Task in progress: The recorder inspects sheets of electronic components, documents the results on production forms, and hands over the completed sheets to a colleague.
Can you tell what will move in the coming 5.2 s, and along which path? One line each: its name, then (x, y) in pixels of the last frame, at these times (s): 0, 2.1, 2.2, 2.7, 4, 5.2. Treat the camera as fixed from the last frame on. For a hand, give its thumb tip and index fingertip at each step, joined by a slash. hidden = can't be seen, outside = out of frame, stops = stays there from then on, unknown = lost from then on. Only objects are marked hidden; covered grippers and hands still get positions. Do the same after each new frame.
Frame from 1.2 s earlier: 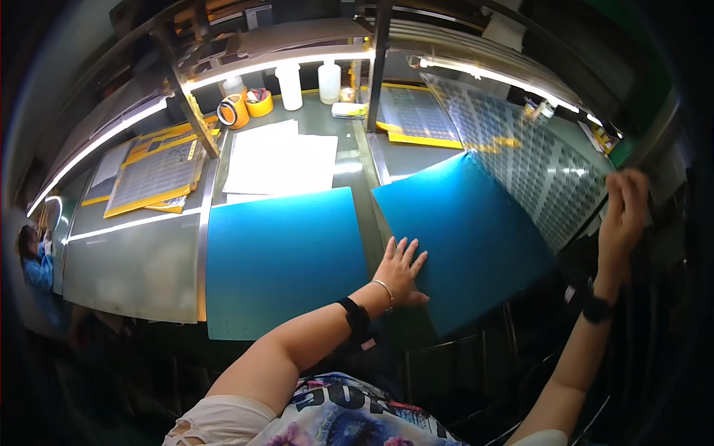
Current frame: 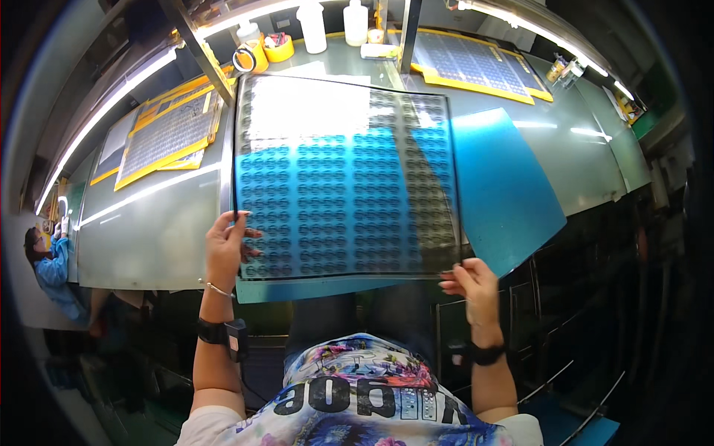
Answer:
transparent film with black circle pattern: (346, 184) (310, 221) (315, 218) (323, 218) (335, 230) hidden
blue-green circuit board panel: (329, 217) (313, 224) (318, 222) (325, 221) (338, 234) (333, 192)
left hand: (242, 216)/(247, 217) (249, 298)/(241, 292) (251, 294)/(241, 286) (248, 297)/(241, 292) (277, 183)/(254, 165) (317, 280)/(312, 233)
right hand: (459, 267)/(456, 263) (436, 269)/(439, 272) (438, 269)/(441, 270) (400, 173)/(401, 150) (410, 192)/(413, 158) (425, 132)/(414, 139)

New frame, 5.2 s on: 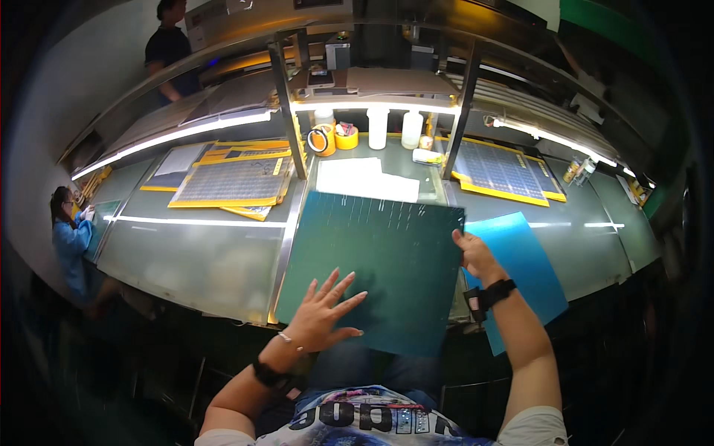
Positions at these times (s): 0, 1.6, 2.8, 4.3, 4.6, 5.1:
transparent film with black circle pattern: hidden (499, 282) (416, 294) (373, 281) stops
blue circuit board panel: hidden (500, 285) (518, 280) stops
left hand: (359, 332)/(364, 295) (455, 287)/(487, 300) (330, 267)/(369, 281) (280, 304)/(278, 296) (282, 313)/(281, 306) (282, 314)/(282, 307)
right hand: (456, 232)/(447, 236) (467, 351)/(473, 341) (486, 356)/(486, 350) (446, 341)/(444, 346) (441, 349)/(445, 352) (439, 349)/(445, 353)

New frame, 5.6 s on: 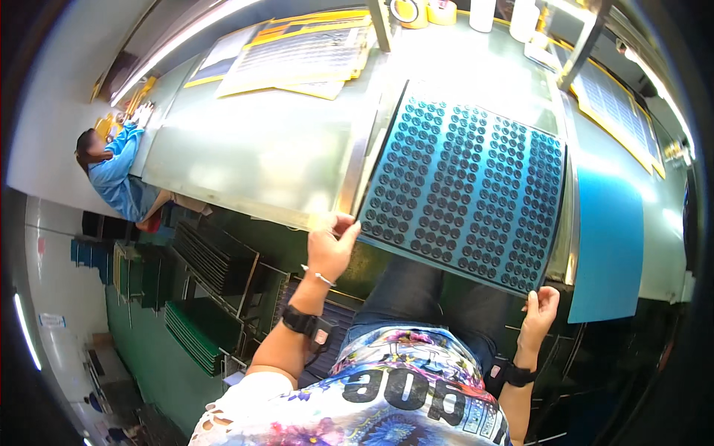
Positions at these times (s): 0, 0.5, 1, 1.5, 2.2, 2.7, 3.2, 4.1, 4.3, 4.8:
transparent film with black circle pattern: (466, 192) (465, 190) (468, 189) (462, 188) (465, 192) (472, 190) (514, 191) hidden hidden hidden
blue-green circuit board panel: (466, 196) (465, 193) (465, 193) (459, 195) (460, 199) (466, 193) (505, 190) hidden hidden hidden
production form in plastic sleeve: (476, 75) (476, 75) (476, 75) (476, 75) (476, 75) (476, 75) (476, 75) (476, 75) (462, 86) (469, 101)
left hand: (358, 226)/(352, 223) (361, 231)/(353, 221) (353, 236)/(372, 218) (379, 199)/(383, 175) (411, 119)/(394, 98) (410, 166)/(380, 139) (321, 226)/(365, 230) (377, 108)/(368, 95) (400, 91)/(385, 87) (417, 76)/(407, 85)
right hand: (533, 294)/(539, 290) (535, 292)/(546, 280) (553, 178)/(553, 154) (544, 163)/(542, 138) (553, 191)/(553, 166) (547, 282)/(533, 278) (560, 312)/(555, 297) unknown

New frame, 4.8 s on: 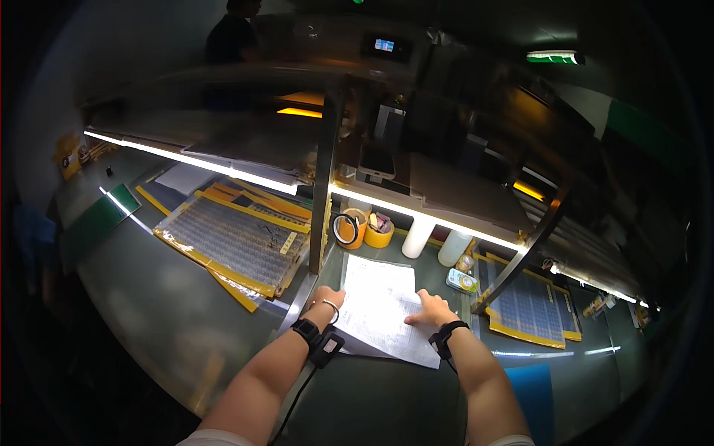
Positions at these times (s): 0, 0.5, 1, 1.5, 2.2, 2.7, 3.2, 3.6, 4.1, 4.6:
production form in plastic sleeve: (385, 323) (418, 320) (381, 333) (343, 358) (327, 353) (331, 354) (327, 358) (326, 358) (326, 360) (317, 356)
production form in plastic sleeve: (379, 277) (361, 319) (383, 325) (376, 359) (341, 317) (342, 313) (336, 302) (343, 304) (339, 315) (325, 329)
pad of production report forms: hidden hidden hidden (468, 190) (411, 371) (391, 398) stops
black pen: hidden hidden hidden hidden hidden hidden (369, 217) (398, 216) (432, 347) (403, 409)
left hand: (342, 293)/(330, 299) (344, 301)/(338, 299) (338, 322)/(343, 321) (320, 344)/(308, 320) (301, 338)/(294, 329) (313, 326)/(303, 328) (307, 326)/(304, 327) (306, 328)/(304, 329) (301, 318)/(300, 324) (302, 339)/(289, 341)
right hand: (407, 322)/(421, 299) (450, 323)/(447, 315) (421, 338)/(415, 332) (488, 201)/(480, 206) (468, 370)/(461, 371) (411, 252)/(407, 254) (370, 220)/(367, 215) (408, 212)/(408, 212) (460, 336)/(461, 337) (417, 409)/(421, 408)

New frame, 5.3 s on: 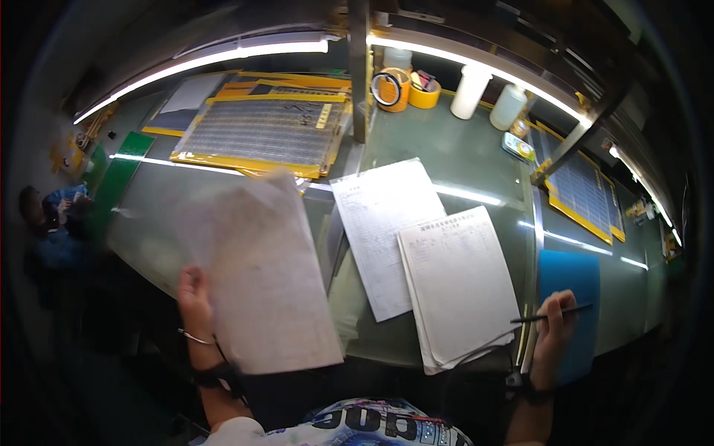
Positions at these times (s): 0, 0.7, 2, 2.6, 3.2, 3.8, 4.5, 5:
production form in plastic sleeve: (268, 277) (299, 288) stops
black pen: (549, 316) (475, 256) (468, 267) (463, 276) stops
left hand: (203, 272)/(201, 269) (408, 251)/(404, 242) (418, 240)/(414, 238) (419, 256)/(415, 238) (419, 264)/(416, 239) stops
right hand: (554, 299)/(551, 307) (456, 252)/(449, 250) (443, 264)/(439, 263) (438, 274)/(438, 268) stops

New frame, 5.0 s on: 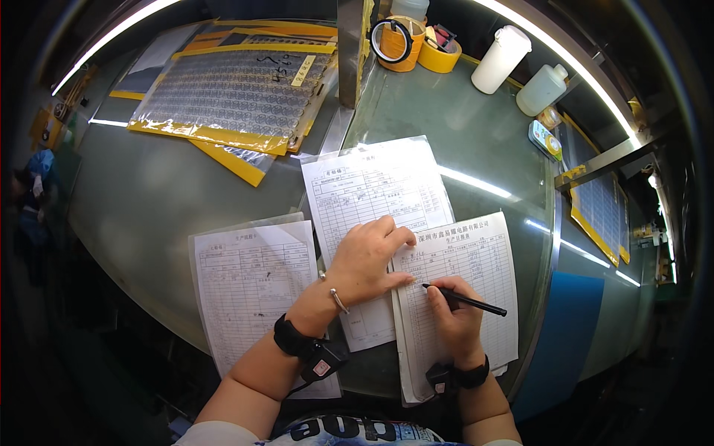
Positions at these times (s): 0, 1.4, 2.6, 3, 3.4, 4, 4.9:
production form in plastic sleeve: (373, 201) (373, 201) (373, 201) (373, 201) (373, 201) (382, 205) (426, 268)
black pen: (465, 299) (490, 288) (498, 283) (530, 287) (545, 317) (459, 174) (542, 331)
right hand: (433, 290)/(435, 288) (458, 282)/(458, 279) (467, 277)/(466, 276) (504, 278)/(504, 272) (513, 315)/(508, 312) (442, 196)/(459, 192) (509, 341)/(505, 344)

